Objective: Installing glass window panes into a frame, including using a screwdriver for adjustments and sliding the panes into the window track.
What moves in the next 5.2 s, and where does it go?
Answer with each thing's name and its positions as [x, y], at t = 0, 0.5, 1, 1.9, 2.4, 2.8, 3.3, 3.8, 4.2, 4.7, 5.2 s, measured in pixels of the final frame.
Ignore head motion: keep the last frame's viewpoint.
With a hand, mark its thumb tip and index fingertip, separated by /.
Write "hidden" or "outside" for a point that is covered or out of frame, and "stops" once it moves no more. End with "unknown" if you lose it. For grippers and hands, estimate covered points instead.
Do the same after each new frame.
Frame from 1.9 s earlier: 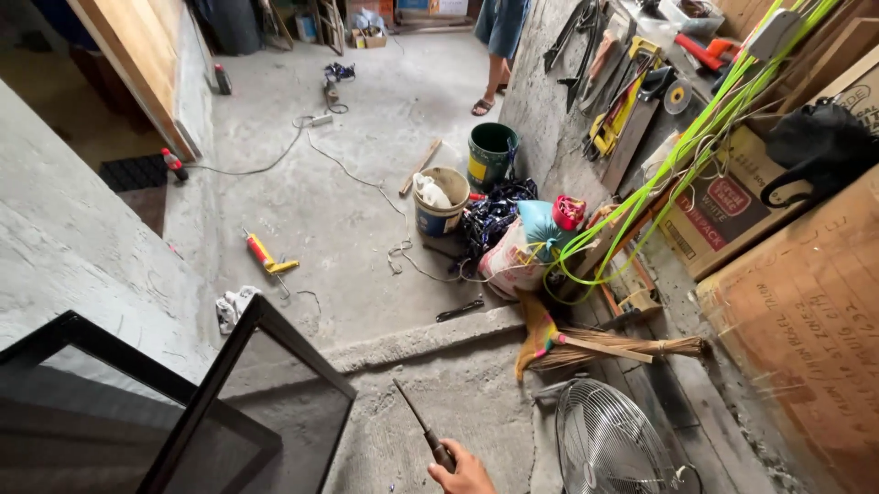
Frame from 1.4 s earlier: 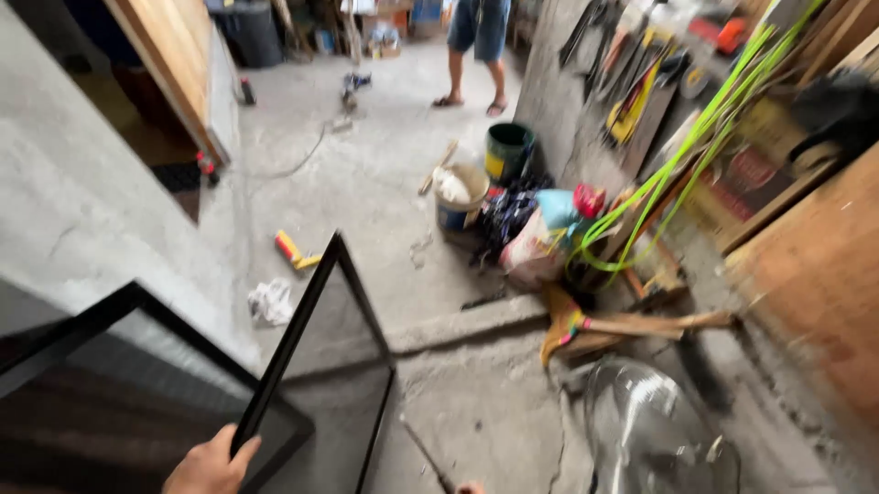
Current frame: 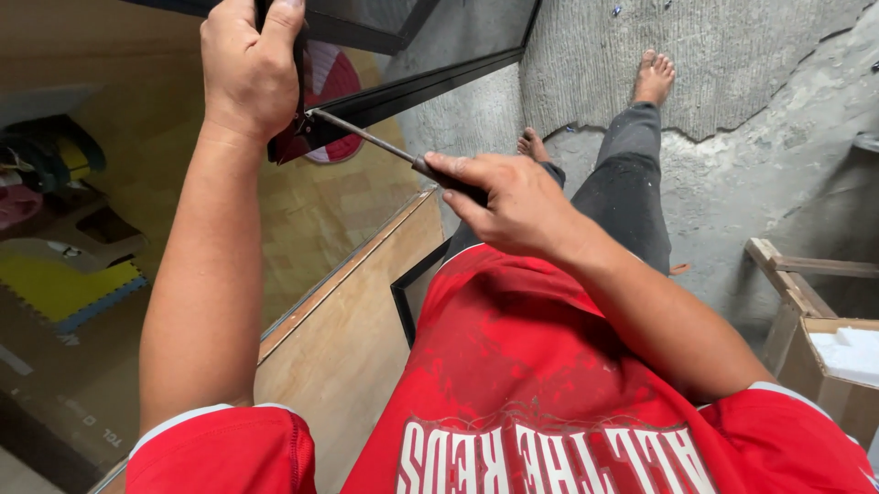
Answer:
long screwdriver with dark handle: [405, 156] [408, 160] [389, 136] [440, 146] [412, 170] [404, 175] [411, 145] [399, 168] [398, 167] [397, 168] [362, 143]
large black-framed screen panel: [398, 34] [393, 42] [367, 60] [395, 46] [381, 33] [375, 47] [371, 47] [368, 50] [368, 49] [369, 51] [350, 42]
left hand: outside/[278, 40] [286, 1]/[279, 43] [283, 6]/[281, 50] [306, 24]/[301, 58] [264, 29]/[284, 64] [272, 28]/[282, 63] [264, 24]/[276, 47] [265, 29]/[278, 42] [260, 30]/[276, 55] [264, 31]/[279, 66] [237, 23]/[249, 56]
right hand: [448, 195]/[429, 157] [456, 192]/[435, 160] [430, 162]/[403, 140] [491, 156]/[462, 154] [457, 203]/[439, 174] [449, 198]/[424, 181] [457, 153]/[437, 164] [436, 192]/[429, 164] [434, 191]/[426, 163] [434, 194]/[428, 163] [401, 164]/[383, 144]

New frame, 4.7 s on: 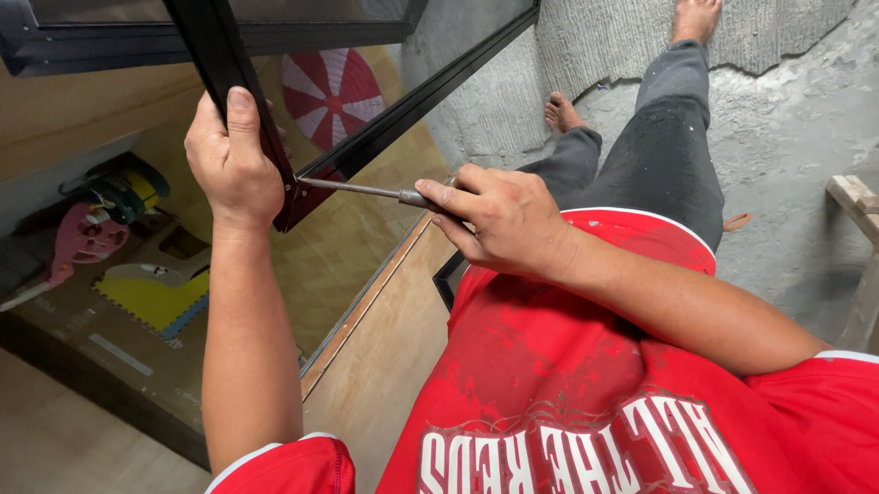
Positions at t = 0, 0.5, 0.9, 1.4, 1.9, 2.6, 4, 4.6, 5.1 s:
long screwdriver with dark handle: [391, 193] [356, 171] [576, 129] outside outside outside [630, 231] [602, 241] [568, 228]
large black-framed screen panel: [357, 62] [339, 53] outside outside outside outside outside stops
small black-framed screen panel: [449, 279] [449, 279] [449, 279] [449, 279] [449, 279] [449, 279] [449, 279] [464, 306] [500, 284]
left hand: [234, 92]/[260, 115] [211, 84]/[233, 107] [256, 53]/[238, 49] [132, 78]/[136, 63] [87, 52]/[76, 20] [93, 54]/[79, 68] [458, 301]/[463, 306] [507, 296]/[522, 304] [547, 301]/[560, 300]
right hand: [433, 213]/[422, 184] [397, 186]/[379, 164] [605, 167]/[604, 132] outside [622, 21]/outside outside [651, 273]/[670, 244] [619, 277]/[636, 256] [589, 262]/[598, 255]

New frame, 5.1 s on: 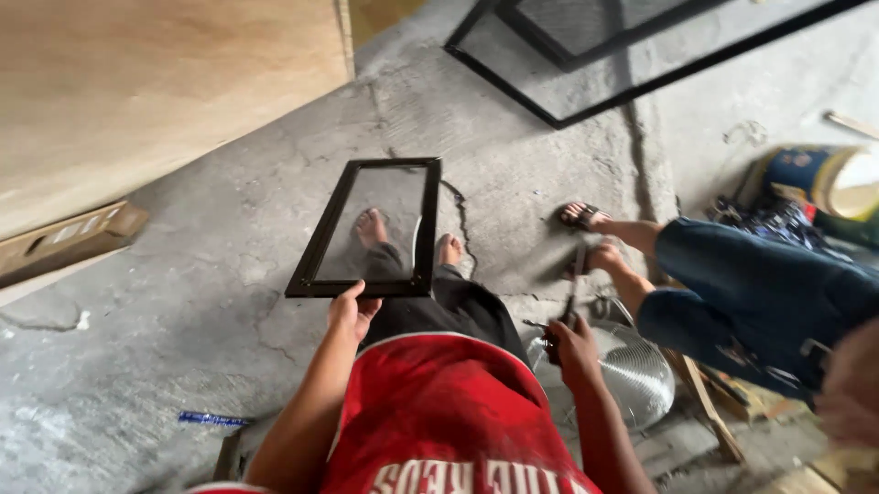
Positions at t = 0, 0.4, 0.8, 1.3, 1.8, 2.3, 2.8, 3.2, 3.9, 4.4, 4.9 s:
long screwdriver with dark handle: [573, 295] [674, 222] outside outside outside outside outside outside outside outside outside
small black-framed screen panel: [374, 226] [508, 154] [730, 15] outside outside outside outside outside outside outside outside
left hand: [364, 280]/[358, 287] [447, 307]/[442, 292] [576, 284]/[566, 271] [795, 166]/[767, 110] outside outside outside outside outside outside outside
right hand: [551, 320]/[556, 322] [635, 226]/[619, 227] [825, 84]/[800, 96] outside outside outside outside [866, 476]/[839, 481] outside outside/[874, 477] outside

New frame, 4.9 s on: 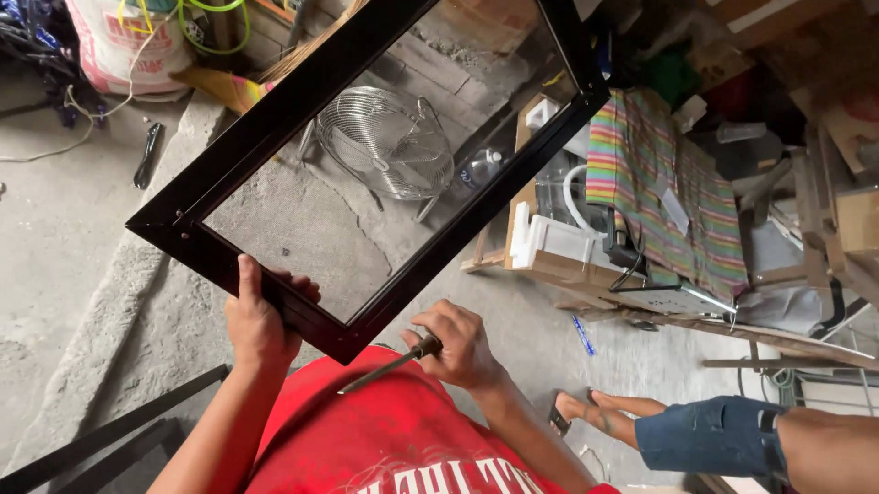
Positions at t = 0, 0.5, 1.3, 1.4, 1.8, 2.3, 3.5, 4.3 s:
long screwdriver with dark handle: [402, 361] [571, 154] [654, 112] [757, 146] [601, 159] [507, 104] [343, 240] [186, 284]
small black-framed screen panel: [385, 158] [377, 198] [334, 238] [328, 243] [345, 242] [339, 250] [337, 283] [317, 288]
left hand: [243, 256]/[288, 276] [230, 293]/[266, 314] [175, 337]/[216, 357] [165, 341]/[203, 360] [191, 328]/[225, 353] [192, 326]/[224, 353] [202, 333]/[227, 365] [226, 322]/[245, 350]
right hand: [401, 329]/[412, 326] [540, 159]/[548, 147] [640, 96]/[646, 92] [732, 135]/[733, 143] [594, 157]/[595, 147] [501, 123]/[507, 133] [325, 246]/[329, 243] [194, 308]/[202, 307]

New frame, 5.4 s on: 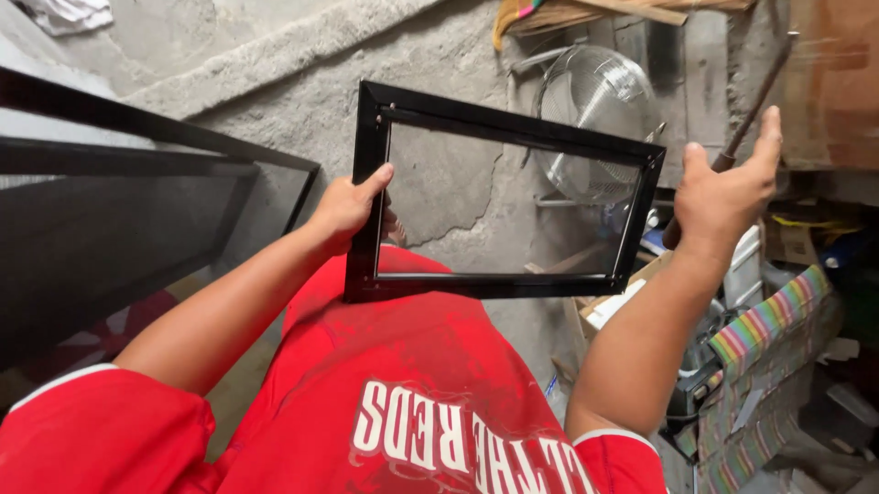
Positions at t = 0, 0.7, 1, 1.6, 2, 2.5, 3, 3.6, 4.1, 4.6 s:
long screwdriver with dark handle: [729, 148] [627, 281] [631, 303] [628, 282] [618, 300] [649, 335] [669, 352] [643, 274] [535, 262] [423, 369]
small black-framed screen panel: [505, 202] [472, 181] [470, 145] [492, 150] [497, 159] [521, 166] [482, 193] [541, 227] [479, 257] [385, 381]
left hand: [391, 166]/[386, 203] [348, 146]/[346, 178] [323, 119]/[333, 161] [342, 149]/[340, 173] [319, 141]/[318, 168] [330, 109]/[311, 132] [310, 109]/[299, 134] [340, 174]/[312, 168] [486, 281]/[468, 276] [395, 375]/[381, 374]
right hand: [698, 148]/[774, 111] [608, 274]/[612, 271] [630, 276]/[631, 276] [624, 261]/[614, 267] [635, 284]/[619, 282] [655, 325]/[634, 329] [645, 339]/[642, 323] [594, 282]/[600, 289] [518, 279]/[523, 277] [428, 385]/[425, 379]

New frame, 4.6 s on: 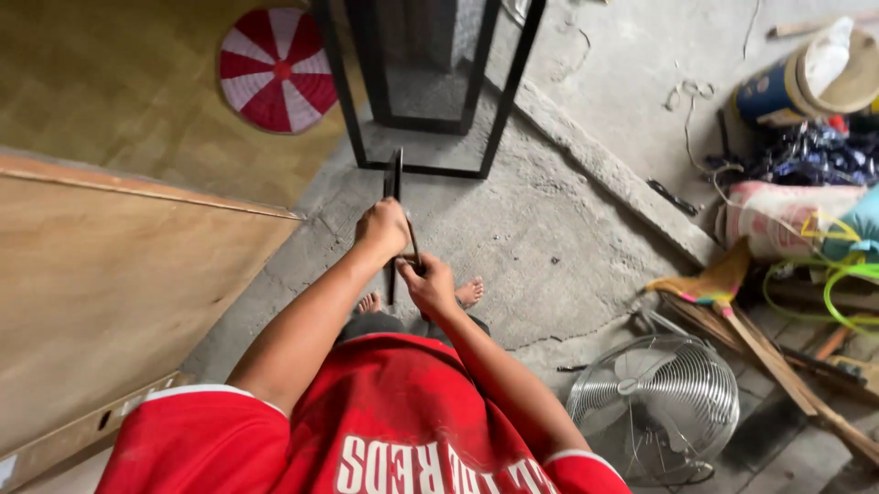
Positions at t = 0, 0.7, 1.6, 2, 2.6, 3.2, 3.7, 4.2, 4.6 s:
long screwdriver with dark handle: [415, 251] [500, 385] [549, 438] [568, 391] outside hidden hidden hidden hidden
small black-framed screen panel: [394, 213] [257, 273] [258, 251] stops
left hand: [402, 221]/[392, 215] [248, 293]/[252, 280] unknown
right hand: [399, 262]/[402, 260] [490, 390]/[495, 381] [539, 471]/[546, 467] [555, 407]/[563, 402] outside [598, 286]/[606, 283] [661, 92]/[657, 98] [578, 216]/[565, 208] [524, 156]/[524, 150]

